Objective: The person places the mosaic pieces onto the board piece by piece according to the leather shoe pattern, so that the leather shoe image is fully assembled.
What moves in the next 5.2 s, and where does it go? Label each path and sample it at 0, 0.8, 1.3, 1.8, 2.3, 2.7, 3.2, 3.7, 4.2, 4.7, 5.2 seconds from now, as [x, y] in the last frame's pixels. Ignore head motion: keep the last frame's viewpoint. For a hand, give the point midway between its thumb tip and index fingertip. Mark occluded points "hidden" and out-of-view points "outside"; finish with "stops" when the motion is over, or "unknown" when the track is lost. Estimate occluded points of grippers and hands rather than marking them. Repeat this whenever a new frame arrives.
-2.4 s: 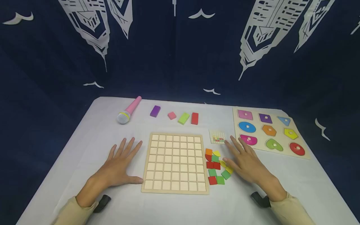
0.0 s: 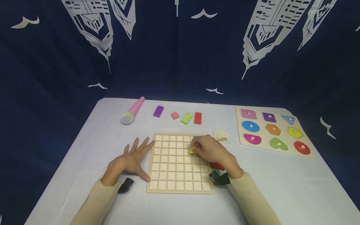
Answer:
yellow quarter-circle tile: [192, 151] [168, 156] [164, 160] stops
yellow quarter-circle tile: [227, 163] [227, 163] [227, 163] [227, 163] [227, 163] [227, 163] [227, 163] [227, 162] [226, 160] [222, 154] [199, 147]
right hand: [196, 150] [175, 152] [169, 157] [172, 160] [176, 165] [202, 164] [228, 164] [228, 164] [229, 161] [225, 155] [201, 147]

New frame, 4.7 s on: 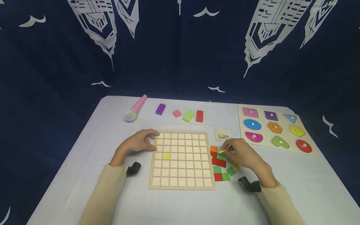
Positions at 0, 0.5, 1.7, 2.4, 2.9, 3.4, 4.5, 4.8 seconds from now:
yellow quarter-circle tile: [223, 151] [200, 145] [181, 156] stops
yellow square tile: [235, 167] [235, 167] [235, 167] [235, 167] [235, 167] [235, 167] [230, 156] [206, 157]
right hand: [227, 153] [203, 144] [187, 158] [190, 157] [215, 149] [231, 161] [232, 159] [209, 160]

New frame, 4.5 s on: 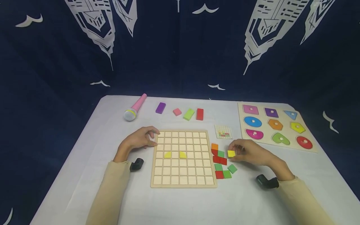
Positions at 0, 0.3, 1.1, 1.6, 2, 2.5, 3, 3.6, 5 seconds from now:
yellow square tile: [231, 154] [207, 155] [175, 162] stops
orange square tile: [214, 146] [214, 146] [214, 146] [214, 146] [214, 146] [214, 146] [214, 146] [215, 147] [168, 159]
right hand: [233, 157] [210, 159] [178, 164] [180, 164] [180, 166] [204, 149] [218, 146] [218, 147] [173, 157]

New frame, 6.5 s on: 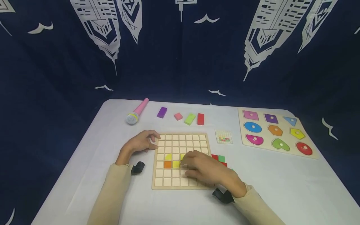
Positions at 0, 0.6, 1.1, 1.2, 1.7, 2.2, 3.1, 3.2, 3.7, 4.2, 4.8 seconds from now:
green square tile: [222, 158] [222, 158] [221, 158] [221, 159] [222, 158] [218, 155] [183, 158] [179, 161] [165, 171] stops
right hand: [187, 170] [222, 161] [227, 162] [226, 161] [225, 159] [221, 156] [188, 158] [184, 160] [171, 169] [172, 172] [174, 174]

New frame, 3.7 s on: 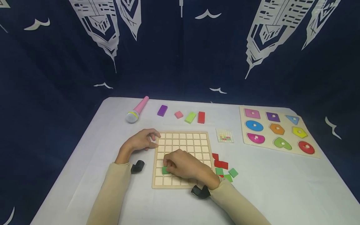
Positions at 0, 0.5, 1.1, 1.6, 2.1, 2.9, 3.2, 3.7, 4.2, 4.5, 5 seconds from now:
red square tile: [225, 165] [225, 165] [225, 165] [225, 165] [225, 165] [225, 164] [206, 165] [181, 175] [176, 172] stops
right hand: [171, 169] [172, 171] [174, 173] [183, 178] [220, 167] [227, 167] [209, 167] [184, 177] [179, 174] [180, 173] [203, 169]

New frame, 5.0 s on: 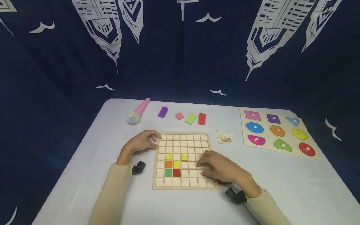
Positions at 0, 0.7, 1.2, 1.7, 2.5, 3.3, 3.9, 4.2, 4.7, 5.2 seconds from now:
red square tile: [219, 165] [220, 165] [223, 165] [199, 167] [185, 172] stops
right hand: [203, 170] [223, 166] [226, 166] [202, 169] [188, 173] [193, 178] [232, 176] [236, 176] [235, 179] [233, 180]

